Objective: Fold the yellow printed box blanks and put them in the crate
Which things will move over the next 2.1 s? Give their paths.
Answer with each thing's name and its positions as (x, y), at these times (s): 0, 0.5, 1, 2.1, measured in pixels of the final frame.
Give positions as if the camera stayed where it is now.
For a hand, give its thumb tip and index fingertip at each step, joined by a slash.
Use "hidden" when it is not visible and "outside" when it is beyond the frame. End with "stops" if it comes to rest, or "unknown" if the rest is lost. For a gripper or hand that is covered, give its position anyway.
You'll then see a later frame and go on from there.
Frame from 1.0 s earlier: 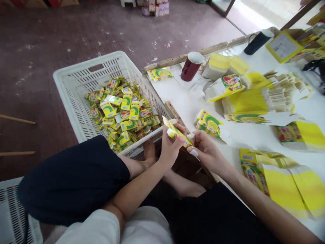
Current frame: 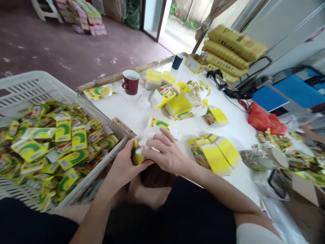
yellow printed box blank: (141, 150) (147, 160) (145, 151) (143, 145)
left hand: (150, 159)/(140, 140) (155, 161)/(147, 144) (150, 161)/(139, 140) (150, 153)/(131, 140)
right hand: (149, 155)/(140, 151) (145, 153)/(135, 150) (145, 160)/(137, 144) (163, 139)/(164, 121)

